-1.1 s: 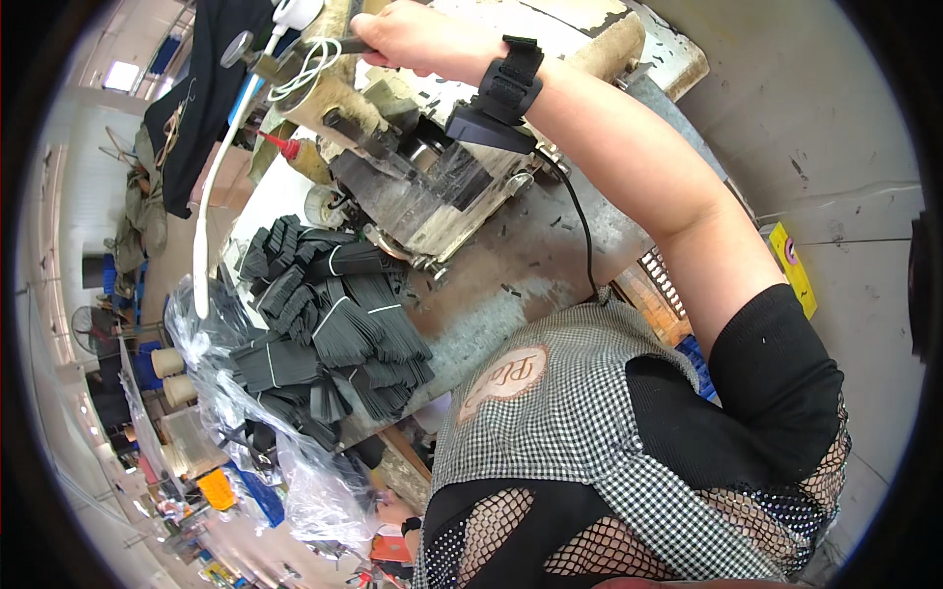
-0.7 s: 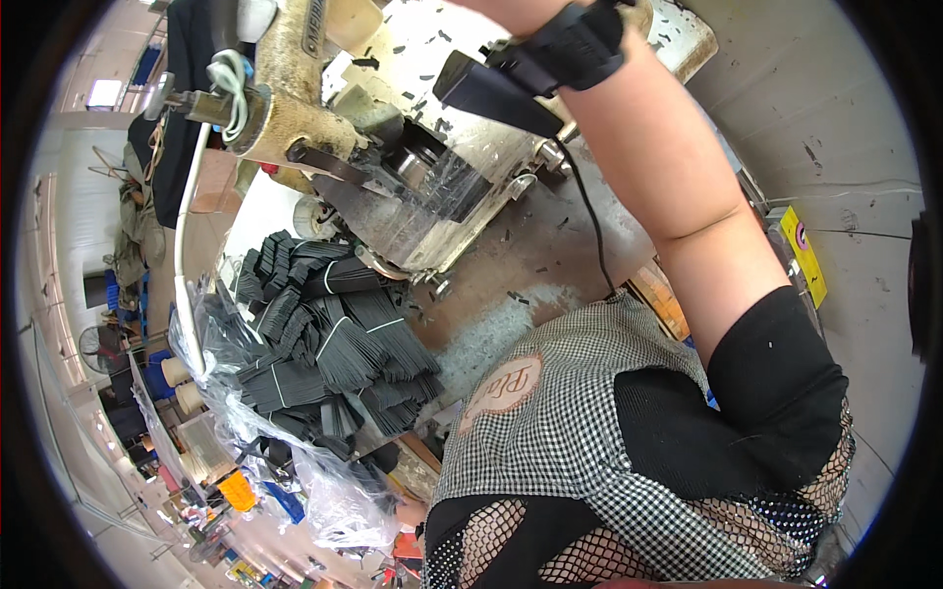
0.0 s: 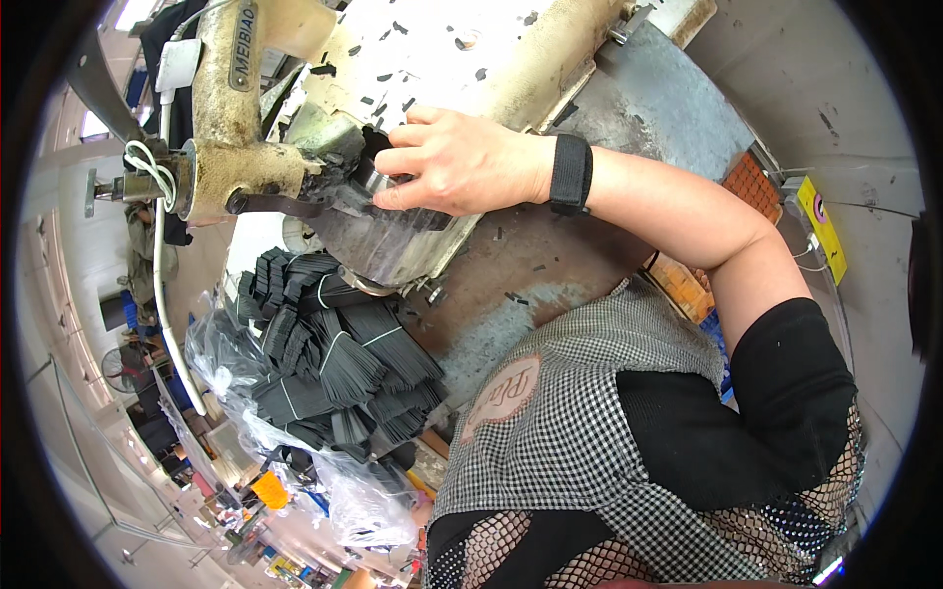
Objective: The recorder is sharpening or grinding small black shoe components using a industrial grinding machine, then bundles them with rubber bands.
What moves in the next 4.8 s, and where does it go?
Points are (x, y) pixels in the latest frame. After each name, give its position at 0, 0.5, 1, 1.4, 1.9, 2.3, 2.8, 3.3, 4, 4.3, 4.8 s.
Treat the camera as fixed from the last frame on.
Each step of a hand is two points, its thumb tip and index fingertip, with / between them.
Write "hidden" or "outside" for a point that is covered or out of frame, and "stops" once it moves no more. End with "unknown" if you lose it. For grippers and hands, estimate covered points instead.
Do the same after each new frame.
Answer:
pink sharpening stone: hidden hidden (406, 468) (428, 332) (365, 298) (355, 226) hidden hidden hidden hidden hidden
left hand: (406, 490)/(404, 496) (393, 478)/(394, 481) (405, 483)/(405, 481) (429, 355)/(414, 347) (363, 319)/(351, 299) (343, 237)/(337, 231) (384, 185)/(386, 178) (406, 171)/(408, 158) (419, 138)/(422, 133) (417, 144)/(411, 136) (421, 169)/(410, 165)
right hand: (420, 198)/(391, 201) (419, 202)/(390, 201) (434, 125)/(414, 115) (435, 343)/(428, 329) (480, 220)/(463, 186) (545, 119)/(538, 93) (547, 112)/(546, 87) (556, 99)/(565, 84) (558, 92)/(572, 83) (560, 91)/(573, 83) (565, 95)/(576, 88)

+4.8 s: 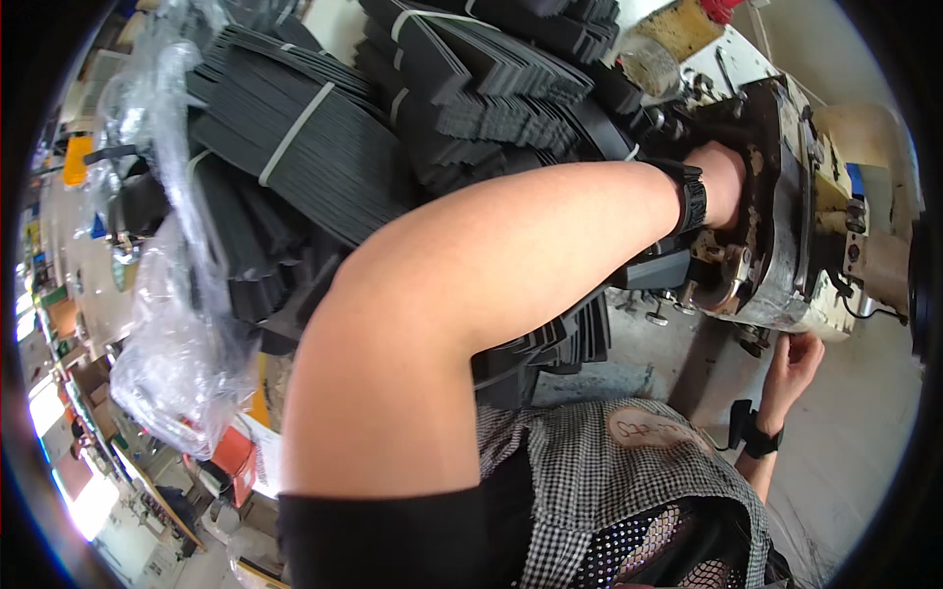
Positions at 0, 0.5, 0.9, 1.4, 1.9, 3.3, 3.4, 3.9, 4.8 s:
left hand: (724, 221)/(713, 197) (718, 205)/(706, 181) (714, 215)/(704, 189) (707, 202)/(701, 185) (697, 192)/(691, 173) (725, 315)/(710, 309) (737, 299)/(726, 301) (743, 304)/(730, 308) (739, 304)/(729, 308)
right hand: (787, 335)/(794, 344) (784, 332)/(792, 338) (784, 328)/(791, 336) (782, 325)/(789, 335) (785, 335)/(789, 336) (785, 321)/(773, 322) stops

